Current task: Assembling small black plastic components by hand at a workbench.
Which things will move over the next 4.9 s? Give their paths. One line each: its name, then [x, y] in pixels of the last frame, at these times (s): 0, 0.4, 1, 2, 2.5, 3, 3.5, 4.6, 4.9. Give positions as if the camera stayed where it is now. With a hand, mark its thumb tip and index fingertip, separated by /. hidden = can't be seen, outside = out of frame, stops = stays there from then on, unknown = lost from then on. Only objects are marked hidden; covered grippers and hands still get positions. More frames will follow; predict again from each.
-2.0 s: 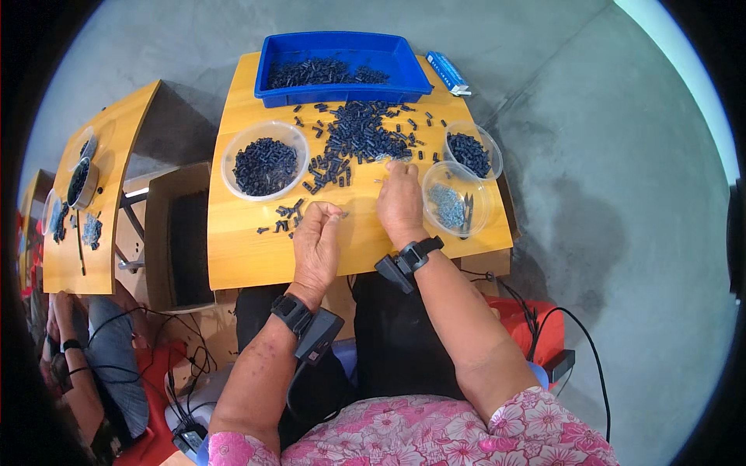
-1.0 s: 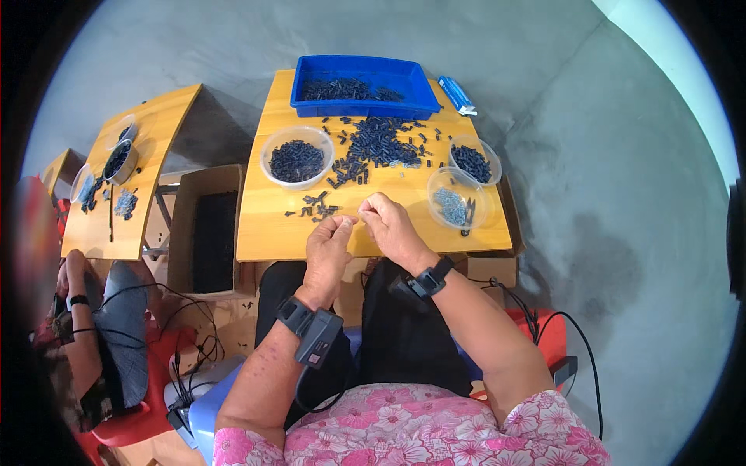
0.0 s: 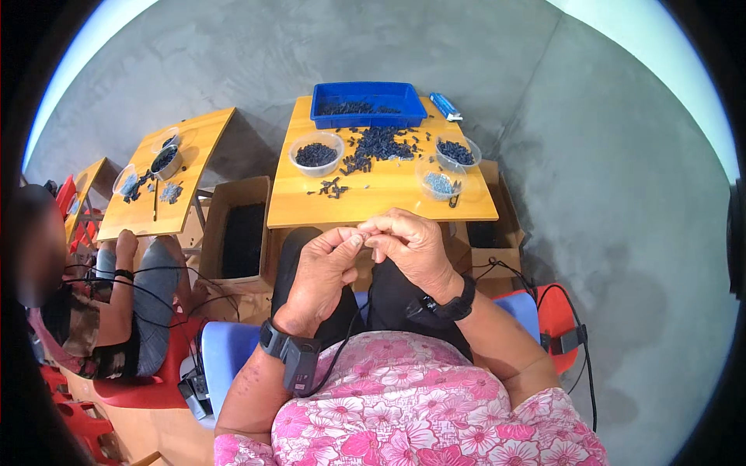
left hand: [358, 234]/[366, 238] [357, 244]/[366, 248] [341, 268]/[345, 264] [345, 266]/[343, 261] [345, 267]/[343, 263] [349, 267]/[343, 263] [348, 267]/[342, 261] [344, 264]/[344, 259] [349, 266]/[346, 252]
right hand: [372, 239]/[366, 233] [373, 242]/[370, 240] [387, 230]/[385, 232] [358, 256]/[357, 255] [365, 256]/[362, 255] [364, 258]/[363, 257] [362, 261]/[361, 261] [365, 259]/[358, 254] [367, 260]/[359, 253]

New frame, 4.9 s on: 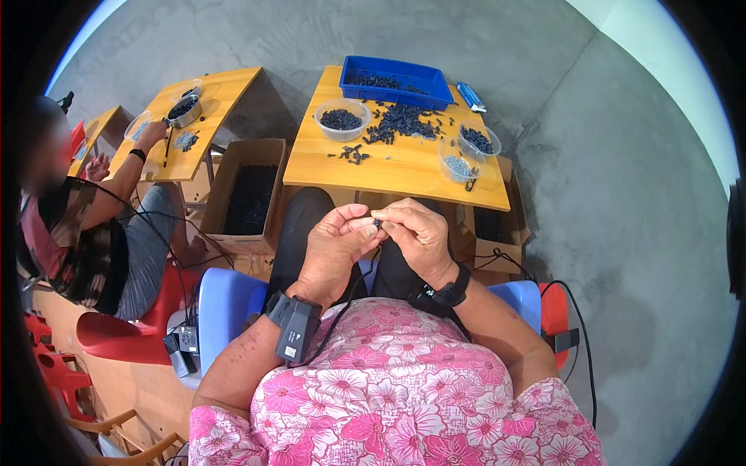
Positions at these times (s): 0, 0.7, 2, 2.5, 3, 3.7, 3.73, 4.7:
small black plastic cap: [377, 223] hidden hidden [381, 188] [371, 182] [354, 176] [354, 177] [360, 184]
left hand: [368, 225]/[366, 212] [366, 226]/[373, 219] [371, 204]/[380, 208] [375, 185]/[382, 187] [365, 181]/[371, 184] [351, 178]/[355, 177] [350, 179]/[353, 178] [357, 186]/[360, 186]
right hand: [388, 221]/[381, 213] [366, 244]/[366, 220] [386, 215]/[383, 198] [387, 192]/[387, 178] [386, 198]/[383, 179] [396, 190]/[391, 186] [396, 190]/[391, 187] [399, 152]/[399, 150]

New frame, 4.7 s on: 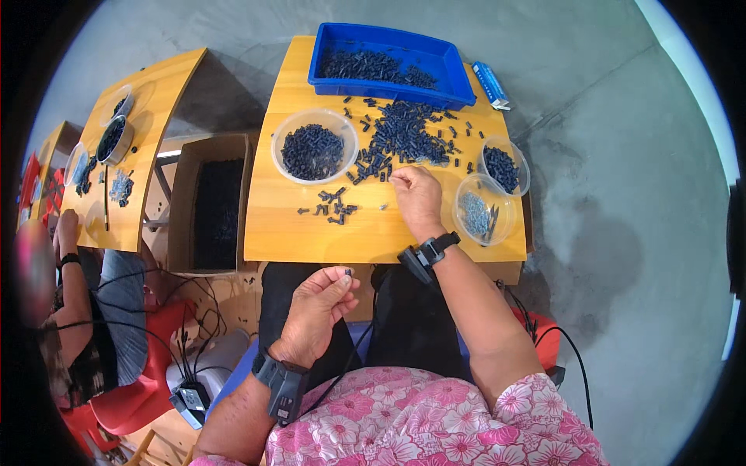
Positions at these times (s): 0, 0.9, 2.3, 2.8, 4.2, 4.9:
small black plastic cap: [349, 273] [350, 272] [374, 278] [389, 301] [384, 299] [382, 294]
tiny metal spring: [349, 271] [350, 271] [374, 276] [389, 300] hidden hidden
small black plastic sleeve: hidden [392, 176] [409, 257] [400, 290] [390, 296] [383, 292]
left hand: [344, 277]/[349, 275] [345, 278]/[350, 275] [365, 287]/[372, 280] [381, 312]/[390, 300] [379, 309]/[386, 297] [374, 299]/[383, 291]
right hand: [396, 180]/[397, 176] [396, 181]/[395, 176] [415, 260]/[404, 250] [407, 292]/[398, 287] [399, 296]/[391, 288] [392, 295]/[382, 281]

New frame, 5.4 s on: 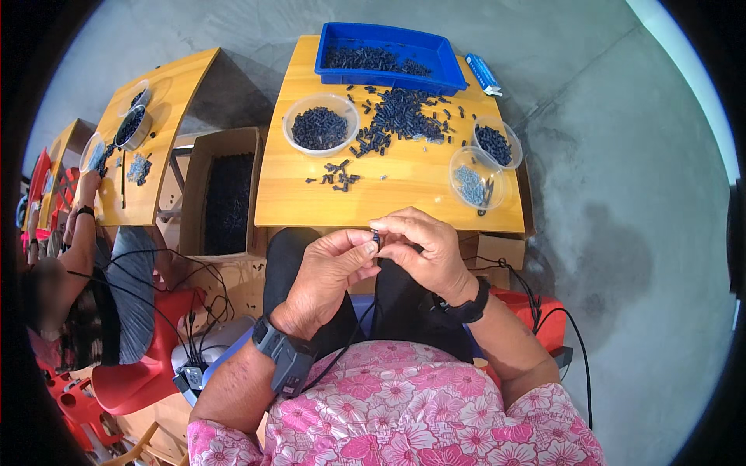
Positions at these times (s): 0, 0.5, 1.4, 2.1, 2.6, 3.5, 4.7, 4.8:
left hand: [369, 245]/[376, 241] [379, 254]/[384, 248] [371, 247]/[375, 241] [368, 243]/[377, 244] [391, 268]/[382, 219] [396, 270]/[382, 227] [366, 231]/[383, 229] [363, 232]/[379, 230]
right hand: [385, 249]/[378, 226] [389, 239]/[384, 235] [387, 245]/[376, 231] [373, 257]/[371, 232] [376, 260]/[375, 235] [376, 262]/[370, 237] [375, 250]/[376, 222] [372, 250]/[371, 222]

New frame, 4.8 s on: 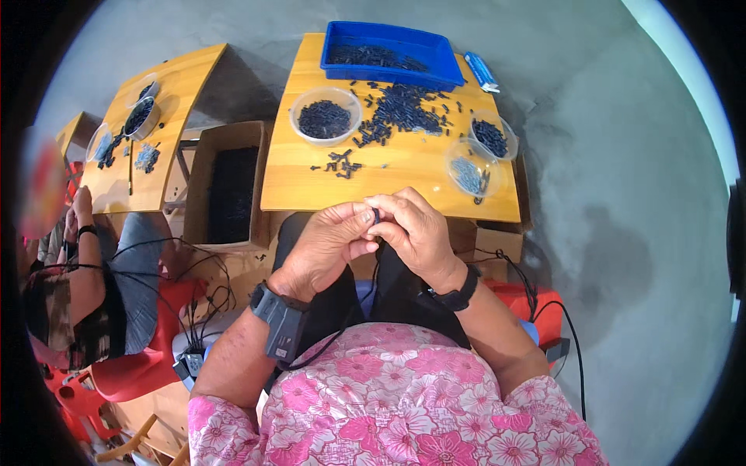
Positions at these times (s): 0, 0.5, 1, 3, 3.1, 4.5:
small black plastic cap: [377, 218] [292, 191] [246, 176] hidden hidden hidden
small black plastic cap: hidden hidden hidden [388, 151] [383, 158] [366, 227]
left hand: [368, 211]/[383, 210] [310, 191]/[319, 193] [240, 179]/[244, 174] [344, 236]/[351, 230] [345, 234]/[351, 228] [364, 234]/[371, 232]
right hand: [376, 228]/[376, 202] [372, 228]/[369, 193] [394, 217]/[387, 208] [397, 152]/[393, 144] [390, 163]/[383, 156] [376, 223]/[369, 222]

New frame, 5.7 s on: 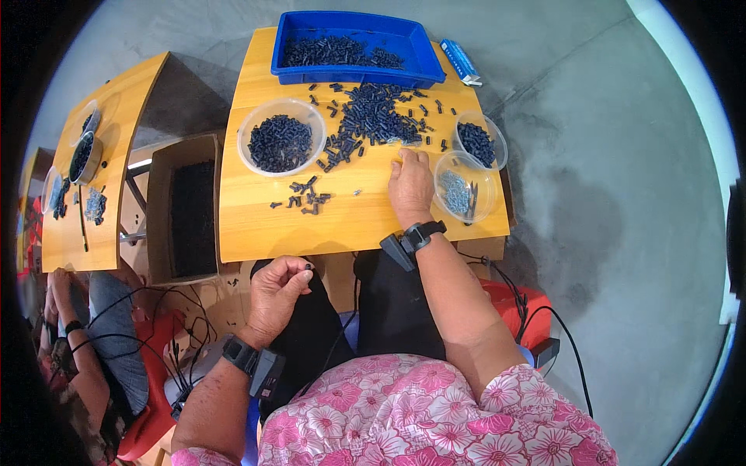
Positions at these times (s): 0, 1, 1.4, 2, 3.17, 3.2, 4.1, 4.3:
small black plastic cap: [310, 267] [318, 260] [359, 288] [362, 300] [362, 299] [362, 299] [343, 289] [339, 283]
tiny metal spring: hidden [361, 212] [382, 265] [374, 287] [361, 300] [361, 300] [344, 288] [340, 281]
left hand: [309, 274]/[309, 272] [318, 267]/[317, 265] [361, 298]/[362, 292] [361, 311]/[365, 303] [362, 308]/[364, 304] [362, 308]/[364, 304] [344, 299]/[347, 294] [338, 291]/[341, 287]
right hand: [397, 164]/[404, 155] [371, 215]/[367, 209] [391, 265]/[381, 259] [382, 286]/[364, 281] [373, 296]/[362, 299] [373, 296]/[361, 299] [367, 285]/[357, 282] [377, 235]/[370, 229]

